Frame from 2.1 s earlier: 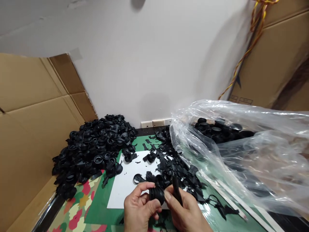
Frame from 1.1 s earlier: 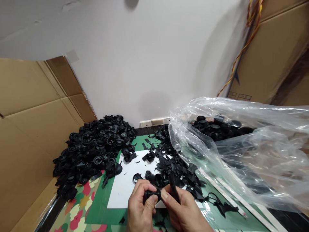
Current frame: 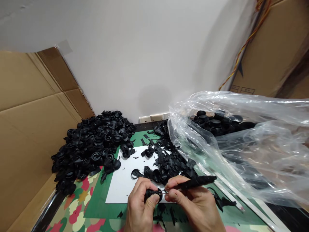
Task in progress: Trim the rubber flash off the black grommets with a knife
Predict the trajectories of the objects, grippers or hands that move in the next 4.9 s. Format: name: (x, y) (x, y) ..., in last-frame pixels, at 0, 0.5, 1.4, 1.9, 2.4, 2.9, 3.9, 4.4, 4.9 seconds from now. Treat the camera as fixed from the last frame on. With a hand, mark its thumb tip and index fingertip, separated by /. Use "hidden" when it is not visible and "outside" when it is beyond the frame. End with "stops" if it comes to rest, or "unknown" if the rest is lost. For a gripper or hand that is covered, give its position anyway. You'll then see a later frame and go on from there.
black-handled trimming knife: (192, 184) (191, 186) (202, 185) (195, 187) (192, 188) (190, 186) (172, 189) (179, 185) (179, 185)
black ribbed rubber grommet: (154, 195) (156, 196) (154, 195) (157, 197) (158, 198) (151, 191) (153, 189) (156, 186) (156, 191)
left hand: (156, 191)/(159, 193) (158, 193)/(161, 196) (158, 194)/(158, 191) (161, 197)/(162, 192) (164, 197)/(166, 194) (153, 193)/(154, 187) (146, 175)/(155, 190) (161, 199)/(157, 175) (160, 197)/(157, 183)
right hand: (167, 188)/(168, 189) (168, 191)/(167, 195) (177, 186)/(176, 187) (169, 190)/(170, 189) (168, 192)/(169, 191) (176, 189)/(174, 199) (159, 195)/(157, 195) (161, 191)/(163, 195) (162, 190)/(164, 200)

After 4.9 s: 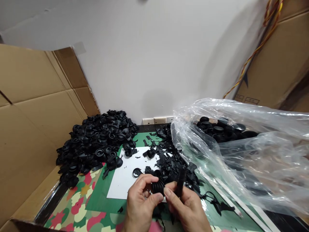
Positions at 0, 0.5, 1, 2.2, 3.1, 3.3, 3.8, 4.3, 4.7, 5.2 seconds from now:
black-handled trimming knife: (181, 184) (179, 185) (175, 187) (194, 186) (202, 177) (192, 175) (170, 181) (176, 183) (187, 187) (197, 197)
black ribbed rubber grommet: (158, 188) (158, 187) (154, 190) (153, 192) (151, 189) (151, 188) (152, 190) (157, 193) (166, 196) (172, 207)
left hand: (162, 194)/(159, 181) (160, 189)/(159, 182) (156, 186)/(156, 187) (154, 189)/(157, 192) (154, 186)/(154, 188) (154, 187)/(155, 187) (156, 190)/(157, 187) (161, 199)/(160, 187) (170, 202)/(169, 189) (175, 209)/(169, 194)
right hand: (164, 187)/(165, 197) (165, 184)/(170, 200) (162, 184)/(167, 199) (172, 185)/(169, 186) (181, 175)/(177, 176) (176, 176)/(175, 188) (157, 185)/(158, 198) (162, 189)/(163, 200) (174, 193)/(173, 202) (181, 205)/(181, 214)

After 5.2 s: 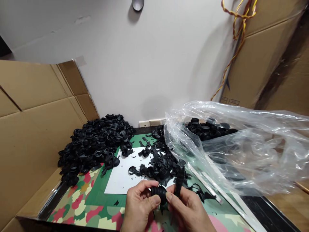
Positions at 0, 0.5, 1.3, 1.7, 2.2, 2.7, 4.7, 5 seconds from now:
black-handled trimming knife: (178, 184) (173, 187) (179, 183) (190, 187) (185, 185) (187, 190) hidden (183, 155)
black ribbed rubber grommet: (159, 194) (153, 196) (147, 193) (150, 192) (152, 192) (152, 193) hidden hidden
left hand: (161, 196)/(158, 185) (153, 195)/(150, 186) (150, 192)/(149, 191) (154, 192)/(153, 189) (156, 191)/(156, 188) (155, 193)/(156, 190) (129, 164)/(131, 164) (149, 179)/(155, 178)
right hand: (164, 190)/(166, 200) (158, 196)/(161, 204) (164, 185)/(163, 190) (173, 184)/(167, 180) (168, 185)/(166, 185) (165, 190)/(164, 188) unknown

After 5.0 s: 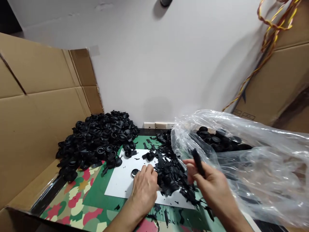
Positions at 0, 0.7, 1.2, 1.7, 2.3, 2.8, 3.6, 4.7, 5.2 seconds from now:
black-handled trimming knife: (199, 164) (170, 159) (165, 160) (172, 162) (156, 171) (152, 161) (166, 174) (175, 145) (163, 163)
black ribbed rubber grommet: hidden (154, 174) (153, 172) (149, 170) (148, 182) (145, 174) (139, 172) (158, 209) (137, 180)
left hand: (155, 184)/(162, 184) (154, 177)/(152, 183) (151, 174)/(149, 167) (149, 173)/(146, 172) (152, 181)/(153, 183) (151, 181)/(154, 192) (139, 170)/(139, 172) (151, 188)/(148, 193) (137, 179)/(139, 176)
right hand: (185, 163)/(182, 163) (163, 165)/(159, 162) (160, 167)/(160, 171) (161, 162)/(159, 167) (154, 174)/(158, 182) (151, 164)/(153, 169) (154, 173)/(153, 170) (164, 146)/(165, 152) (158, 166)/(162, 172)

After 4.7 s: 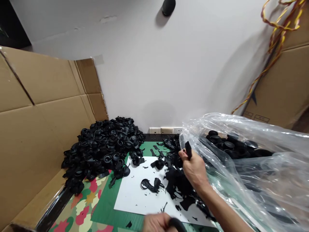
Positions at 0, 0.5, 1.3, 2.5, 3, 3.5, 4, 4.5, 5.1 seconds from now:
black-handled trimming knife: (188, 151) (175, 171) (175, 187) (167, 194) (163, 196) (159, 198) (168, 217) (210, 179) (198, 184)
black ribbed rubber grommet: (177, 225) (150, 190) (149, 188) (158, 192) (143, 183) (154, 186) (161, 192) (149, 186) (152, 188)
left hand: (166, 200)/(163, 206) (150, 189)/(151, 186) (148, 181)/(148, 180) (166, 186)/(163, 186) (140, 171)/(144, 173) (151, 178)/(155, 181) (160, 184)/(160, 184) (144, 177)/(150, 177) (146, 180)/(153, 182)
right hand: (176, 152)/(177, 158) (171, 174)/(176, 181) (167, 187)/(169, 195) (165, 198)/(166, 205) unknown

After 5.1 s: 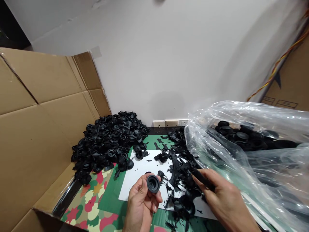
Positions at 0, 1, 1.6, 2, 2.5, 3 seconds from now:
black-handled trimming knife: (203, 180) (166, 181) (171, 187) (162, 193) (203, 192) (203, 200)
black ribbed rubber grommet: (153, 184) (158, 194) (161, 191) (159, 188) (154, 195) (154, 197)
left hand: (147, 176)/(154, 177) (158, 186)/(158, 184) (158, 184)/(159, 182) (165, 190)/(160, 186) (150, 184)/(155, 190) (149, 186)/(155, 194)
right hand: (195, 177)/(192, 179) (176, 187)/(171, 187) (162, 188)/(166, 202) (174, 197)/(169, 197) (189, 191)/(195, 205) (187, 195)/(183, 197)

